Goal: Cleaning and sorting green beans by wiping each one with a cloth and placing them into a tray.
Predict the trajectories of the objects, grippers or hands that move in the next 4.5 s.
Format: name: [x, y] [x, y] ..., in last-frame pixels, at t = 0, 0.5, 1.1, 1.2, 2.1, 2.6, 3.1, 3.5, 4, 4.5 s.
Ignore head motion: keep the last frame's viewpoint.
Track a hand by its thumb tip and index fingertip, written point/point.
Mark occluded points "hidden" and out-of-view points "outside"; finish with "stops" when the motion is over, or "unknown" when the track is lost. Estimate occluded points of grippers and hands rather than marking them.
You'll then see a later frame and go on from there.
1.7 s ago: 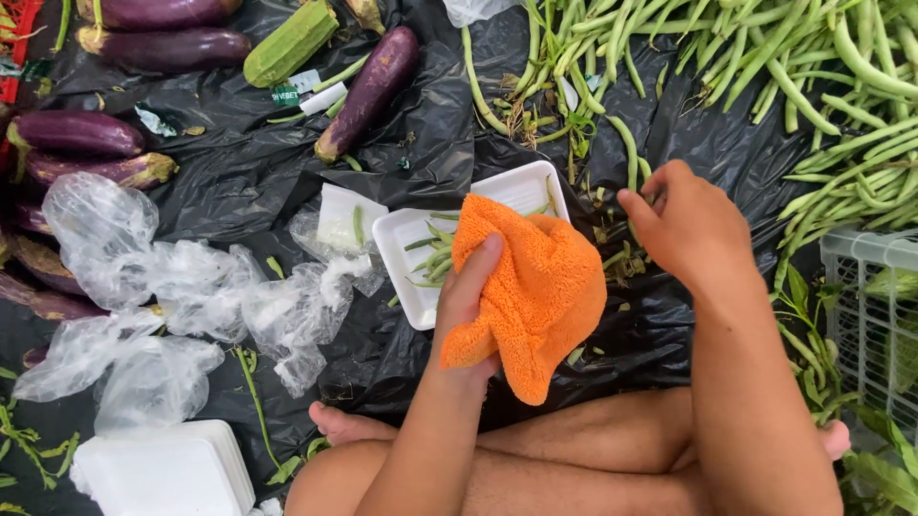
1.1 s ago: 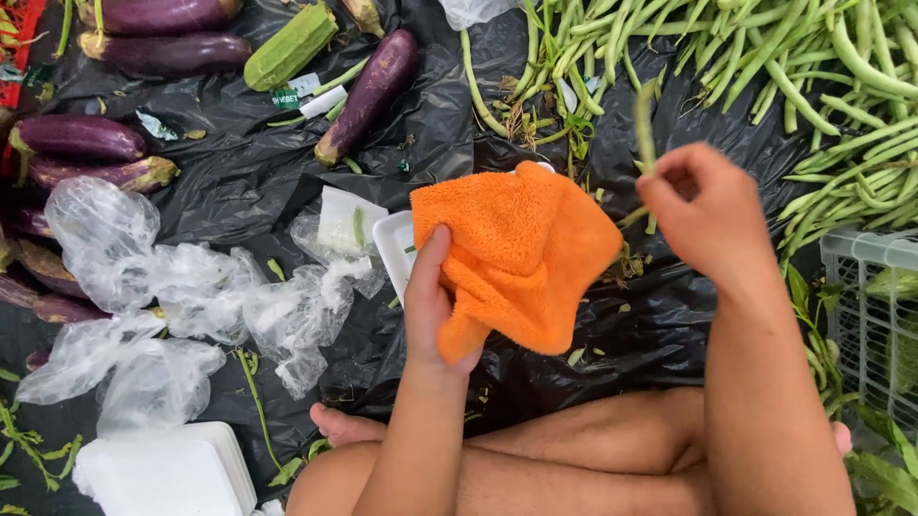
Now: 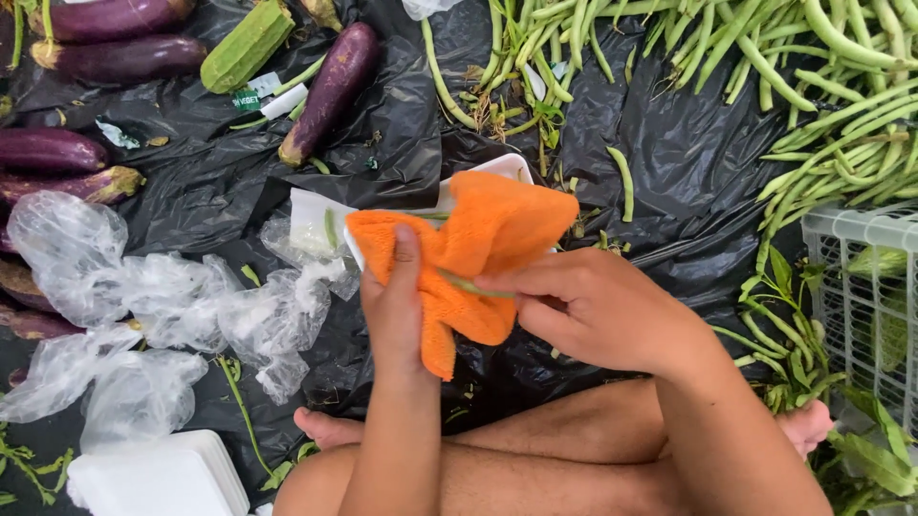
orange cloth: [466, 258] [456, 260] [453, 260] [430, 260] [448, 248] [464, 262] [454, 243] [459, 251] [486, 243] [488, 229]
long green bean: [480, 288] [477, 222] [464, 295] [463, 315] [452, 276] [454, 248] [440, 251] [448, 241] [452, 222] [459, 225]
left hand: [396, 236]/[412, 234] [375, 251]/[422, 221] [370, 241]/[394, 229] [337, 243]/[360, 229] [350, 241]/[384, 224] [369, 255]/[425, 229] [375, 241]/[400, 229] [393, 245]/[413, 230] [470, 258]/[467, 247] [457, 260]/[463, 247]
right hand: [537, 312]/[485, 289] [542, 272]/[509, 235] [519, 302]/[475, 293] [538, 313]/[494, 307] [509, 292]/[465, 280] [529, 270]/[490, 251] [491, 286]/[475, 262] [499, 287]/[485, 265] [499, 284]/[489, 259] [486, 294]/[479, 265]

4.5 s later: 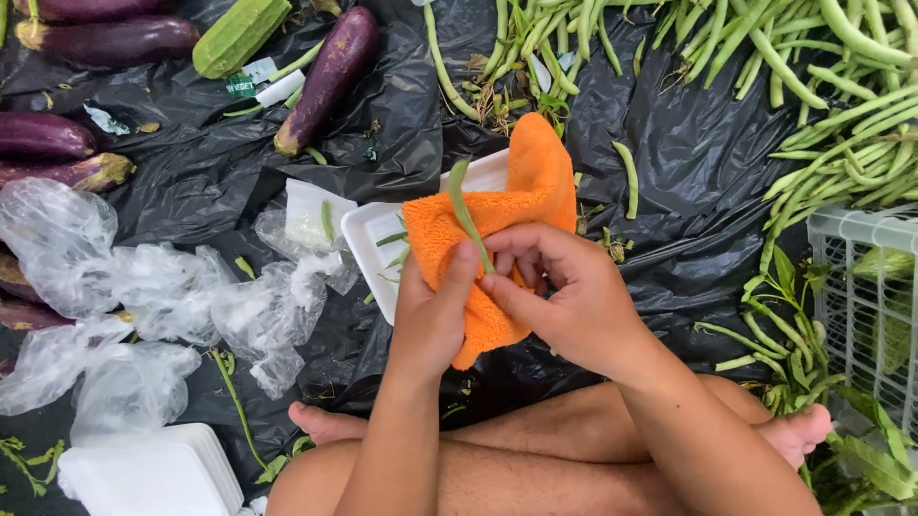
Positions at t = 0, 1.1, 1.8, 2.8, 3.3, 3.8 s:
orange cloth: [495, 222] [529, 308] [503, 270] [482, 269] [496, 242] [479, 248]
long green bean: [466, 218] [577, 218] [538, 245] [567, 262] [492, 306] [504, 287]
broken green bean tip: hidden hidden hidden [423, 203] [426, 204] [396, 217]
left hand: [463, 254]/[468, 240] [534, 306]/[538, 277] [434, 241]/[472, 234] [413, 231]/[435, 222] [429, 237]/[444, 228] [414, 258]/[423, 226]
right hand: [492, 289]/[485, 259] [594, 206]/[567, 201] [542, 261]/[561, 256] [576, 272]/[591, 249] [502, 320]/[485, 303] [497, 303]/[524, 291]

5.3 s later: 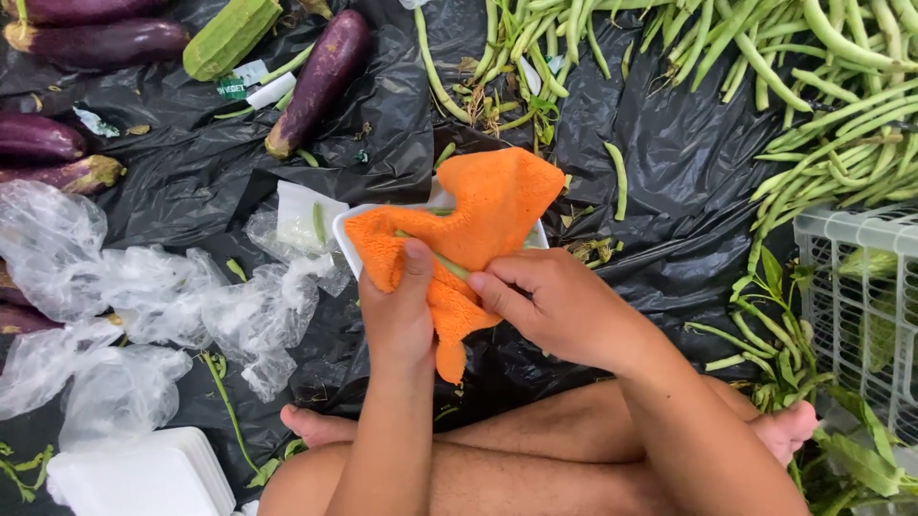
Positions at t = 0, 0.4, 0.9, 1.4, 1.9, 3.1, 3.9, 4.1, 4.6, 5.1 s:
orange cloth: [459, 236] [484, 228] [503, 286] [523, 287] [351, 280] [344, 270] [476, 258] [497, 251] [484, 252] [422, 250]
long green bean: [448, 264] [446, 241] [517, 293] [565, 230] [536, 160] hidden hidden hidden hidden hidden
short curved green bean: [620, 179] [620, 179] [620, 179] [620, 179] hidden [619, 165] [512, 248] [500, 226] [497, 252] [494, 276]
left hand: [411, 245]/[408, 225] [460, 264]/[450, 231] [523, 290]/[519, 268] [527, 307]/[529, 281] [373, 319]/[406, 265] [299, 241]/[323, 206] [421, 253]/[455, 204] [453, 278]/[485, 244] [427, 254]/[447, 238] [316, 243]/[359, 213]
right hand: [479, 274]/[498, 313] [487, 257]/[518, 314] [501, 264]/[503, 255] [602, 193]/[570, 187] [585, 184]/[578, 169] [612, 179]/[625, 148] [537, 261]/[575, 253] [514, 242]/[520, 223] [493, 290]/[469, 269] [524, 295]/[505, 280]

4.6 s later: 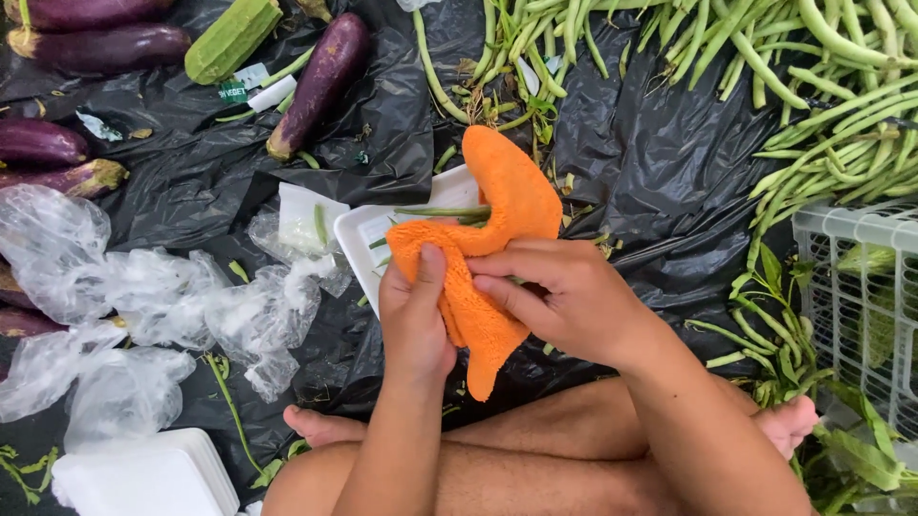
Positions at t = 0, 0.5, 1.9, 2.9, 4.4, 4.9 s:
orange cloth: [485, 251] [423, 249] [469, 255] [492, 279] [593, 408] [508, 321]
short curved green bean: [499, 249] [496, 273] [462, 257] [620, 187] [476, 221] [476, 221]
left hand: [428, 253]/[448, 236] [318, 242]/[360, 212] [436, 246]/[447, 256] [509, 293]/[511, 282] [599, 381]/[618, 370] [424, 248]/[470, 241]
right hand: [495, 288]/[470, 267] [525, 293]/[507, 277] [506, 252]/[500, 230] [687, 152]/[670, 151] [534, 222]/[524, 170] [534, 199]/[529, 148]

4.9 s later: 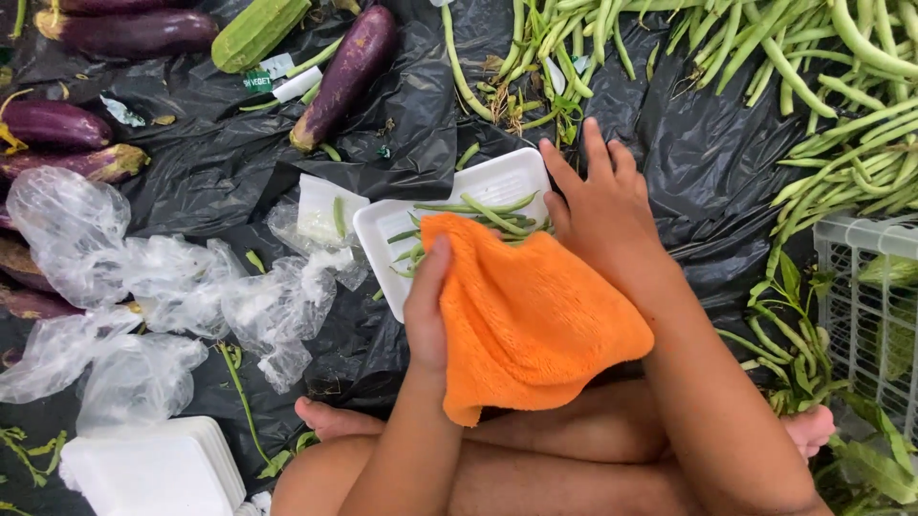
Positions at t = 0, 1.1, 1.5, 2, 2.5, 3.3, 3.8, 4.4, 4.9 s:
orange cloth: [524, 318] [505, 266] [525, 250] [508, 245] [501, 241] [496, 229] [491, 228] [479, 217] [476, 214]
small green bean: hidden hidden hidden hidden hidden hidden [668, 90] [647, 106] [593, 161]
left hand: [441, 241]/[487, 236] [480, 274]/[462, 222] [516, 270]/[508, 243] [477, 252]/[476, 227] [470, 247]/[469, 223] [473, 229]/[452, 204] [468, 228]/[448, 202] [446, 223]/[450, 195] [457, 231]/[459, 198]
right hand: [551, 195]/[548, 144] [538, 250]/[531, 212] [589, 185]/[574, 174] [651, 135]/[695, 80] [656, 145]/[681, 94] [649, 104]/[673, 56] [645, 121]/[656, 106] [649, 147]/[647, 138] [586, 203]/[581, 162]

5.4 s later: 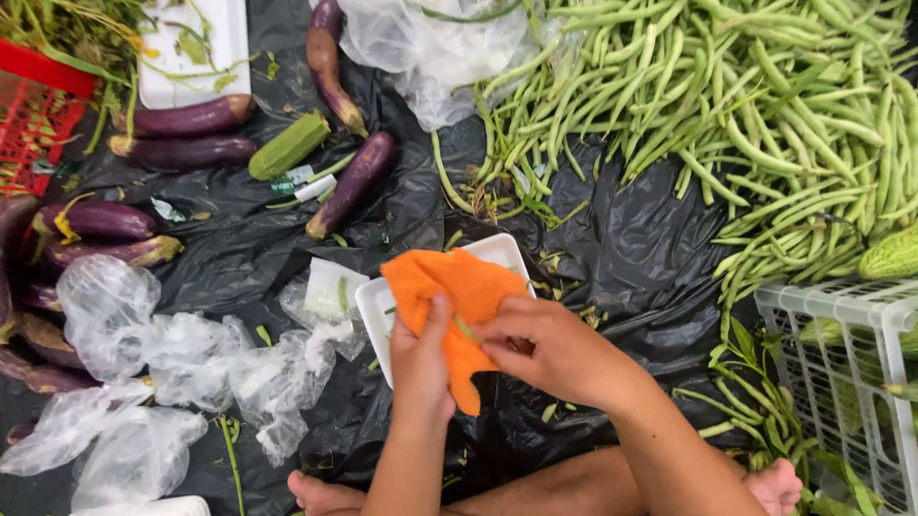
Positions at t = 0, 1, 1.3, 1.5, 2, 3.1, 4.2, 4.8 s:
orange cloth: [459, 308] [470, 321] [455, 318] [464, 323] [458, 317] [498, 337] [518, 375] [526, 409]
small green bean: [466, 330] [485, 342] [443, 322] [461, 327] [445, 321] [508, 326] [525, 324] [561, 284]
left hand: [434, 302]/[435, 288] [426, 310]/[437, 295] [382, 305]/[404, 288] [398, 307]/[419, 286] [380, 306]/[408, 281] [464, 317]/[498, 315] [498, 333]/[515, 320] [508, 357]/[519, 347]
right hand: [491, 351]/[477, 341] [494, 341]/[470, 332] [534, 305]/[528, 295] [506, 325]/[507, 303] [531, 292]/[525, 291] [514, 323]/[503, 280] [524, 331]/[526, 309] [589, 266]/[600, 270]

